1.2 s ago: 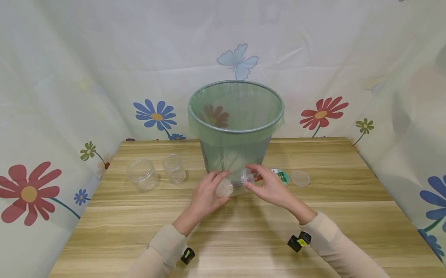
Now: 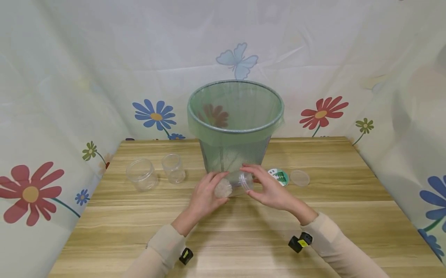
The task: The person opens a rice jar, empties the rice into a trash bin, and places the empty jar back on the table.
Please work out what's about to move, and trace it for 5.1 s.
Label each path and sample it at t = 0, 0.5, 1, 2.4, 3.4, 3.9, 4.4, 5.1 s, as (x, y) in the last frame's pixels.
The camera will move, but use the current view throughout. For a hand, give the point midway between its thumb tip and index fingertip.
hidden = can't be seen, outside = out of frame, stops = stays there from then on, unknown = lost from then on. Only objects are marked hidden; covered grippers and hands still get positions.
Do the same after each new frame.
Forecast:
clear plastic rice jar: (231, 184) (231, 183) (230, 183) (228, 183) (223, 182) stops
clear plastic jar lid: (247, 180) (247, 177) (246, 179) (249, 178) (259, 185) (268, 186) (278, 190) (287, 193)
right hand: (246, 178) (247, 176) (246, 178) (247, 176) (256, 183) (265, 184) (275, 187) (284, 190)

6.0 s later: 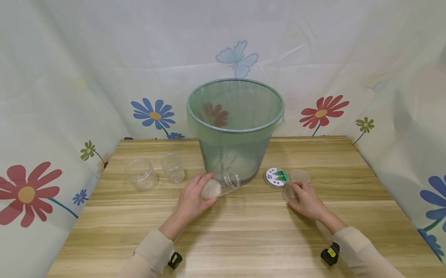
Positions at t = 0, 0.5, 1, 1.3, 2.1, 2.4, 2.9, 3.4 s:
clear plastic rice jar: (220, 185) (215, 185) (206, 182) (196, 177) (177, 165) (169, 155) (161, 133) (154, 109)
left hand: (219, 185) (215, 184) (206, 183) (197, 179) (178, 168) (170, 159) (163, 138) (156, 116)
right hand: (288, 191) (287, 191) (291, 181) (295, 170) (293, 154) (293, 142) (292, 122) (290, 105)

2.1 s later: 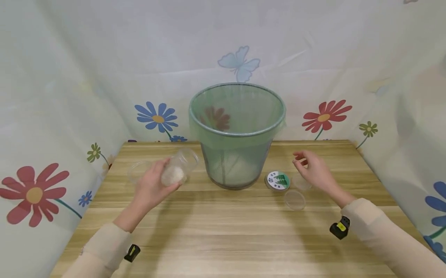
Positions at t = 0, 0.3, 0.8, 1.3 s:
clear plastic rice jar: (179, 168) (171, 157) (164, 136) (158, 113)
left hand: (180, 171) (173, 162) (165, 141) (159, 119)
right hand: (295, 157) (295, 146) (293, 126) (291, 109)

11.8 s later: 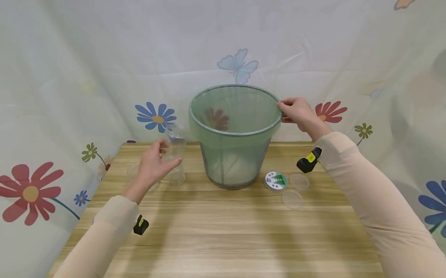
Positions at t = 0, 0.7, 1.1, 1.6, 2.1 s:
clear plastic rice jar: (173, 145) (185, 169) (189, 176) (194, 179) (194, 179)
left hand: (180, 151) (192, 175) (196, 180) (200, 181) (200, 180)

